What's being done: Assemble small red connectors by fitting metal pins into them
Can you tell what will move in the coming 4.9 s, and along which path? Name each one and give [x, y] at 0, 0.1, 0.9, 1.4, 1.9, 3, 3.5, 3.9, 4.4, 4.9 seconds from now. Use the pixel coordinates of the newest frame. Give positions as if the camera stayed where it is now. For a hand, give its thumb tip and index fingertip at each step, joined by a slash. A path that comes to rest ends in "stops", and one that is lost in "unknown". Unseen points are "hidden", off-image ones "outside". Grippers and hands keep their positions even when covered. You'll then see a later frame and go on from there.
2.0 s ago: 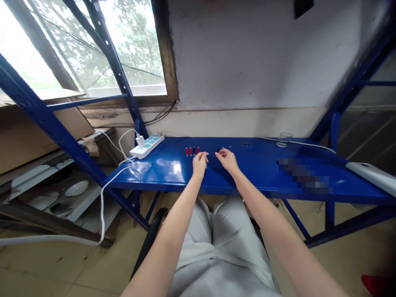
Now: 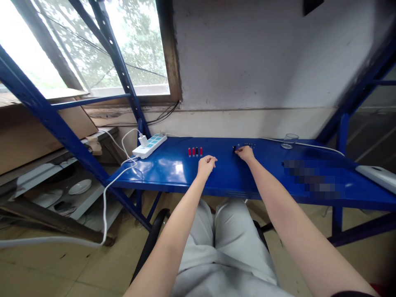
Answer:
red sleeve: [201, 151] [201, 151] [201, 151] [201, 151] hidden [212, 154] [217, 156] stops
clear plastic tube: [201, 156] [201, 156] [201, 156] hidden hidden [217, 155] stops
left hand: [215, 158]/[217, 161] [215, 158]/[218, 161] [213, 159]/[216, 161] [211, 159]/[208, 150] [206, 158]/[200, 143] [208, 154]/[211, 152] [211, 155]/[213, 155] [214, 155]/[214, 156] [213, 154]/[214, 159] [213, 153]/[213, 160]
right hand: [236, 152]/[236, 153] [235, 152]/[236, 153] [240, 156]/[244, 150] [230, 153]/[227, 153] [228, 159]/[225, 159] [219, 151]/[219, 158] [221, 153]/[221, 159] stops

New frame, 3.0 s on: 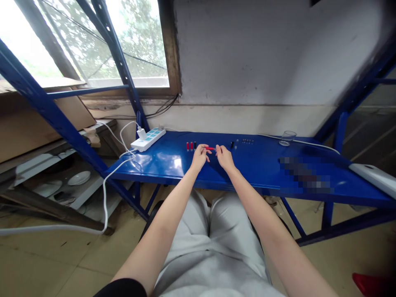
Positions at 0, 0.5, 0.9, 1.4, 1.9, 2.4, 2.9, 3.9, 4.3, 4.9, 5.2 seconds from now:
red sleeve: [210, 148] [214, 150] [214, 150] [214, 151] [213, 151] [209, 149] [211, 153] [210, 155] [212, 155] [217, 153] [229, 148]
clear plastic tube: [215, 149] [217, 150] [218, 150] [218, 151] [217, 151] [215, 150] [211, 150] [214, 151] [215, 153] [222, 150] [233, 145]
right hand: [217, 146]/[216, 153] [218, 147]/[218, 154] [219, 147]/[220, 153] [218, 148]/[219, 152] [217, 148]/[219, 151] [219, 147]/[220, 149] [214, 151]/[214, 150] [211, 157]/[212, 156] [210, 158]/[211, 158] [215, 152]/[217, 153] [227, 150]/[228, 151]

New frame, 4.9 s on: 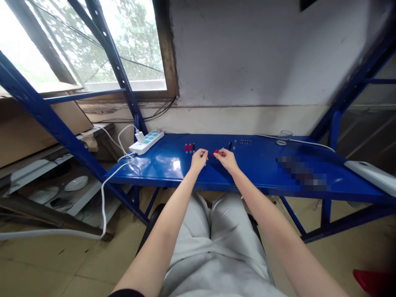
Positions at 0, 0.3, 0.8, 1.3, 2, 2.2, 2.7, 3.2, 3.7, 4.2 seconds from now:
red sleeve: [216, 153] [227, 148] [233, 149] stops
clear plastic tube: [220, 151] [231, 146] [236, 145] [235, 144] [235, 144] [235, 144] [235, 147] stops
right hand: [214, 153]/[216, 154] [226, 151]/[227, 152] [232, 150]/[233, 150] [231, 149]/[232, 149] [230, 149]/[232, 149] [230, 149]/[232, 150] [236, 151]/[236, 151] [233, 151]/[235, 151] [233, 151]/[234, 151] [235, 146]/[236, 149]

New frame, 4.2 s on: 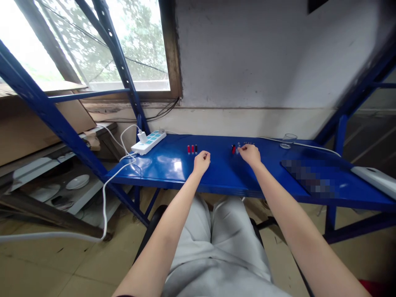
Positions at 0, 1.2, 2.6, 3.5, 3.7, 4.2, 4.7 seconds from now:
black sleeve: [196, 148] hidden [213, 153] [215, 155] stops
clear plastic tube: [196, 153] hidden [217, 153] [219, 155] stops
left hand: [209, 154]/[211, 157] [202, 152]/[195, 142] [209, 152]/[211, 150] [212, 153]/[214, 153] [212, 153]/[214, 154] [212, 153]/[213, 154] [210, 153]/[211, 158]
right hand: [238, 149]/[239, 152] [222, 154]/[223, 159] [220, 154]/[219, 156] [221, 155]/[221, 160] [220, 155]/[221, 160] stops

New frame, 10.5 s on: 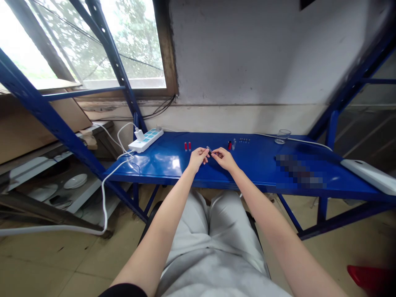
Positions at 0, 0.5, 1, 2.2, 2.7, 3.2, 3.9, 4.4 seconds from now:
black sleeve: [209, 153] [211, 153] [221, 151] [230, 149] stops
clear plastic tube: [209, 149] [215, 151] [225, 150] [233, 146] stops
right hand: [212, 154]/[212, 154] [211, 157]/[212, 157] [218, 154]/[220, 154] [229, 150]/[231, 152] [231, 151]/[233, 151] stops

